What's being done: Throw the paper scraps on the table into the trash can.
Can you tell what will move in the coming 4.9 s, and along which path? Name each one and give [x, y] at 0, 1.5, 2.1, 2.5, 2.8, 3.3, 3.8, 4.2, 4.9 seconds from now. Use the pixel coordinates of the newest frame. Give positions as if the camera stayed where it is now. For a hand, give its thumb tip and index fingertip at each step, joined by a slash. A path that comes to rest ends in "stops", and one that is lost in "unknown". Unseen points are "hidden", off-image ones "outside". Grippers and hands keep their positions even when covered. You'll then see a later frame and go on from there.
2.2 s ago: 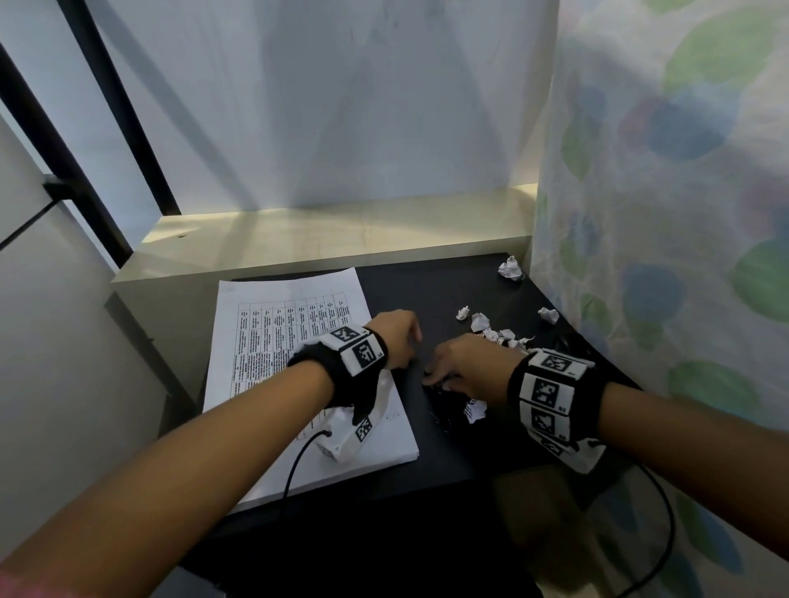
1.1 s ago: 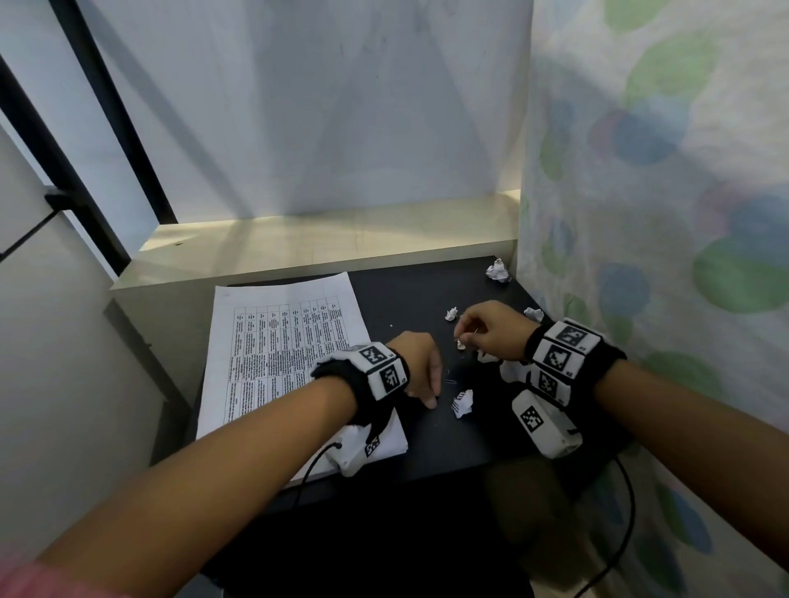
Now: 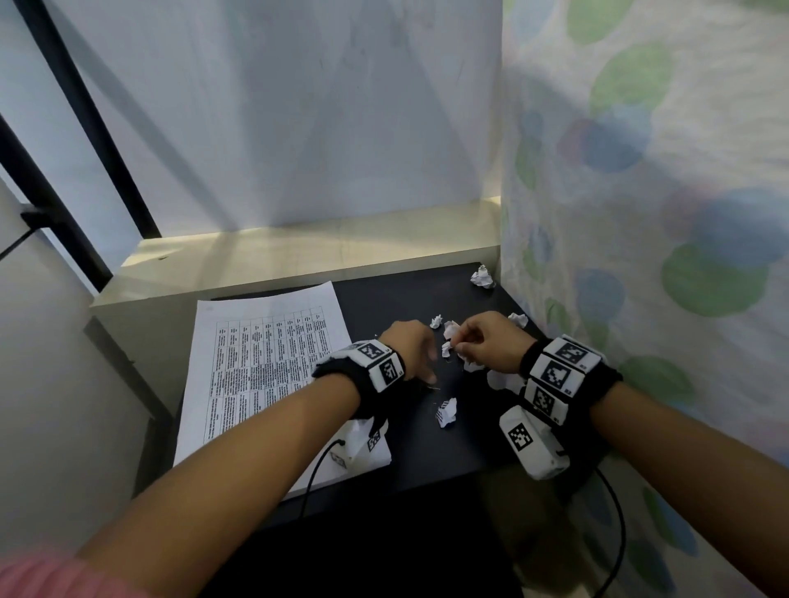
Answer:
left hand: [433, 383]/[431, 360] [436, 390]/[443, 381] [444, 377]/[439, 372] [446, 389]/[440, 378] [417, 363]/[406, 374] [240, 392]/[235, 415] [14, 575]/[33, 581] outside outside
right hand: [456, 347]/[454, 351] [459, 343]/[453, 348] [461, 345]/[454, 353] [465, 345]/[457, 349] [476, 338]/[468, 343] [317, 396]/[312, 407] [15, 590]/[19, 596] outside outside

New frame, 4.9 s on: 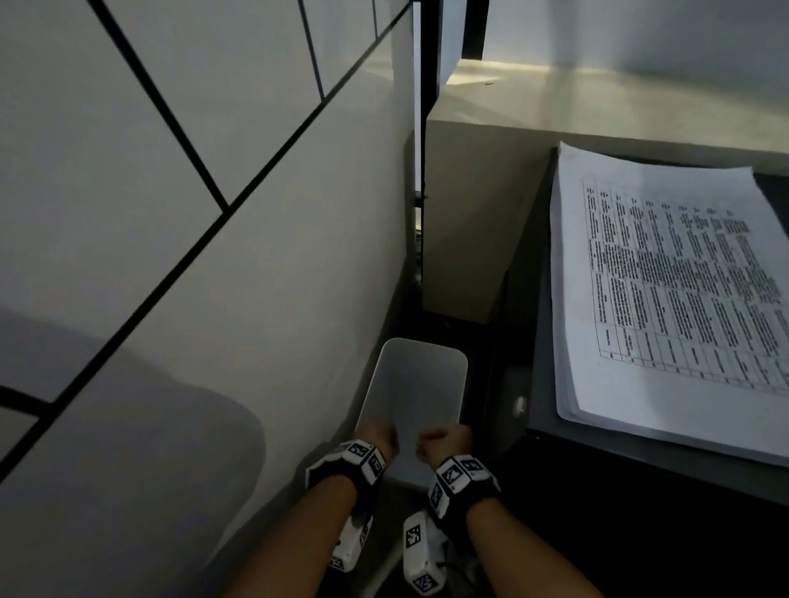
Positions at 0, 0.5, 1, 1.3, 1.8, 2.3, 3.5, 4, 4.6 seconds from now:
left hand: [390, 434]/[383, 429] [387, 411]/[377, 388] [446, 313]/[443, 283] outside outside outside outside outside outside
right hand: [414, 444]/[409, 442] [421, 414]/[431, 389] [472, 365]/[457, 276] outside outside outside outside outside outside

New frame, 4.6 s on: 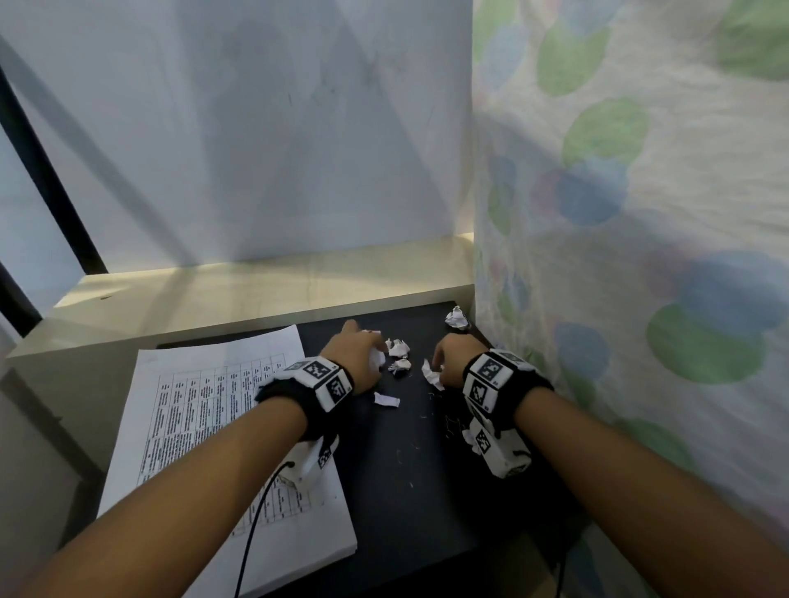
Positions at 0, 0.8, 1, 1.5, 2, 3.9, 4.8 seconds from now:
curled white paper strip: [357, 354] [332, 354] stops
left hand: [381, 371]/[385, 347] [405, 417]/[429, 418] [405, 409]/[431, 409] [420, 395]/[429, 388] [426, 437]/[461, 399] [401, 480]/[395, 446] [381, 454]/[390, 418]
right hand: [442, 371]/[436, 367] [432, 398]/[424, 376] [429, 388]/[428, 378] [456, 377]/[452, 376] [467, 421]/[460, 420] [420, 479]/[432, 427] [434, 453]/[416, 440]

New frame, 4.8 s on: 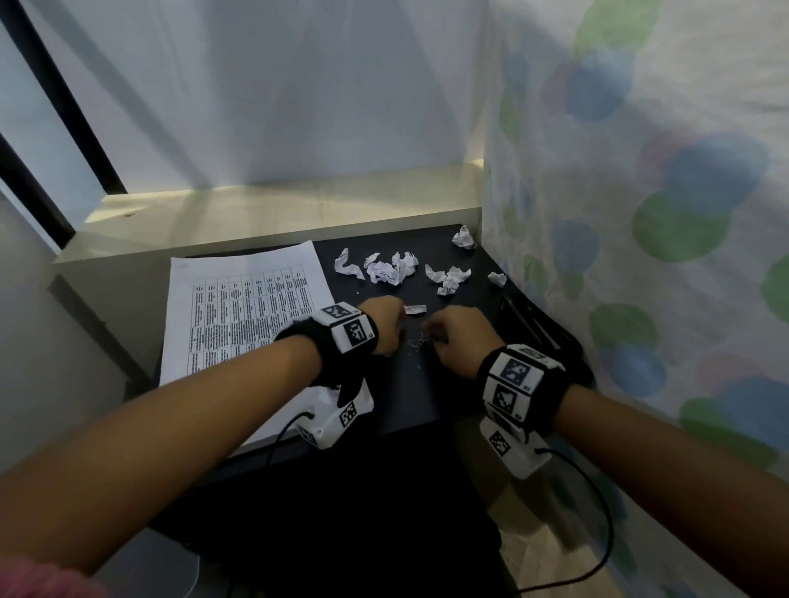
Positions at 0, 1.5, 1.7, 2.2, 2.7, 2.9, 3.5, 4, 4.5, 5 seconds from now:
left hand: [392, 344]/[400, 318] [390, 344]/[391, 333] [414, 358]/[400, 338] [402, 351]/[401, 342] [388, 344]/[394, 335] [388, 343]/[394, 336] [388, 350]/[390, 339] [405, 353]/[404, 342] [415, 348]/[406, 330] [424, 348]/[431, 332]
right hand: [438, 342]/[423, 334] [437, 331]/[417, 327] [428, 347]/[417, 341] [436, 345]/[419, 337] [416, 357]/[407, 344] [415, 351]/[412, 346] [414, 339]/[421, 346] [433, 313]/[435, 320] [447, 325]/[447, 332] [450, 327]/[447, 334]

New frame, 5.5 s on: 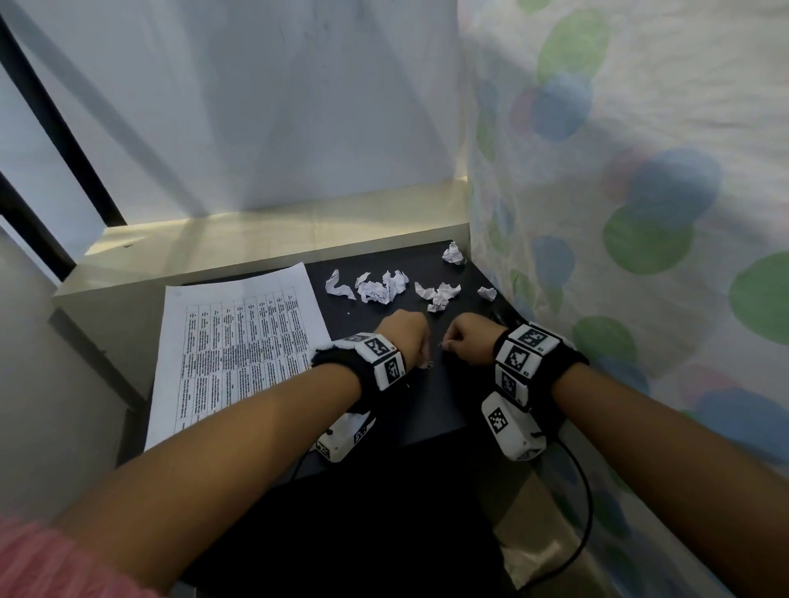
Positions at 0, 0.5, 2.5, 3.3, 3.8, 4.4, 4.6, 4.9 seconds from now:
left hand: [419, 359]/[424, 357] [428, 360]/[417, 348] [68, 571]/[74, 567] [46, 559]/[49, 559] [37, 410]/[45, 396] [313, 339]/[321, 316] [335, 327]/[344, 308] [345, 305]/[343, 283]
right hand: [444, 341]/[443, 350] [447, 342]/[445, 352] [119, 558]/[130, 569] [55, 558]/[67, 576] [39, 520]/[24, 504] [428, 348]/[416, 341] [412, 364]/[400, 357] [410, 331]/[397, 329]

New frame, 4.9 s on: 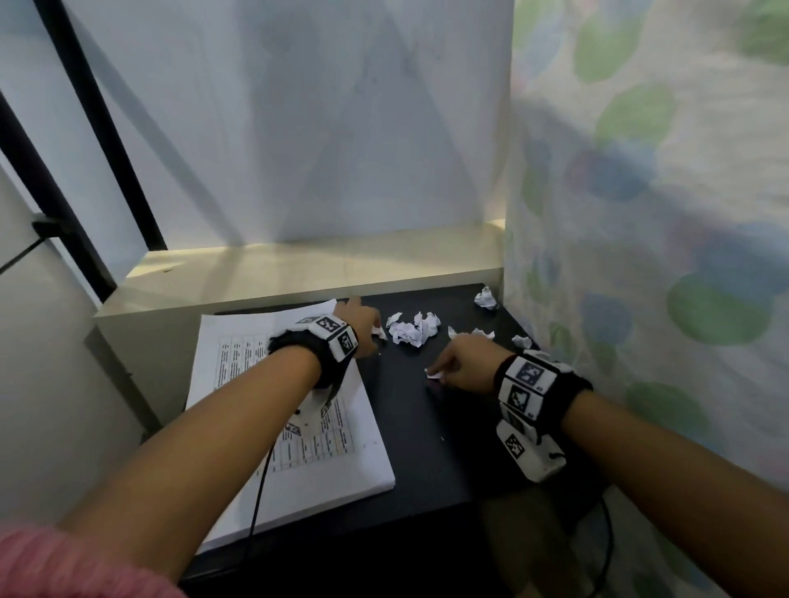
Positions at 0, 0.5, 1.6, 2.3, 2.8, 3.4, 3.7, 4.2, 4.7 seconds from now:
crumpled white paper ball: [486, 297] [482, 295] [470, 295] hidden hidden hidden hidden hidden hidden
bunch of crumpled paper scraps: [413, 328] [416, 330] [439, 341] [444, 346] [405, 343] [420, 354] [422, 352] [400, 340] [418, 359]
twisted white paper scraps: [473, 334] [473, 334] [473, 334] [456, 349] [452, 360] [435, 368] [435, 366] [422, 381] [445, 358]
small flat paper strip: [434, 375] [439, 375] [450, 382] [427, 376] [427, 376] [427, 376] [427, 376] hidden hidden
left hand: [378, 346]/[376, 323] [405, 357]/[403, 301] [456, 377]/[435, 324] [449, 371]/[438, 344] [381, 366]/[382, 358] [404, 361]/[405, 353] [415, 355]/[408, 354] [395, 340]/[392, 336] [404, 354]/[405, 350]
right hand: [444, 379]/[431, 376] [478, 303]/[483, 276] [467, 302]/[467, 296] [448, 375]/[443, 351] [453, 376]/[443, 365] [434, 379]/[442, 379] [433, 376]/[431, 364] [419, 382]/[421, 377] [432, 376]/[431, 368]

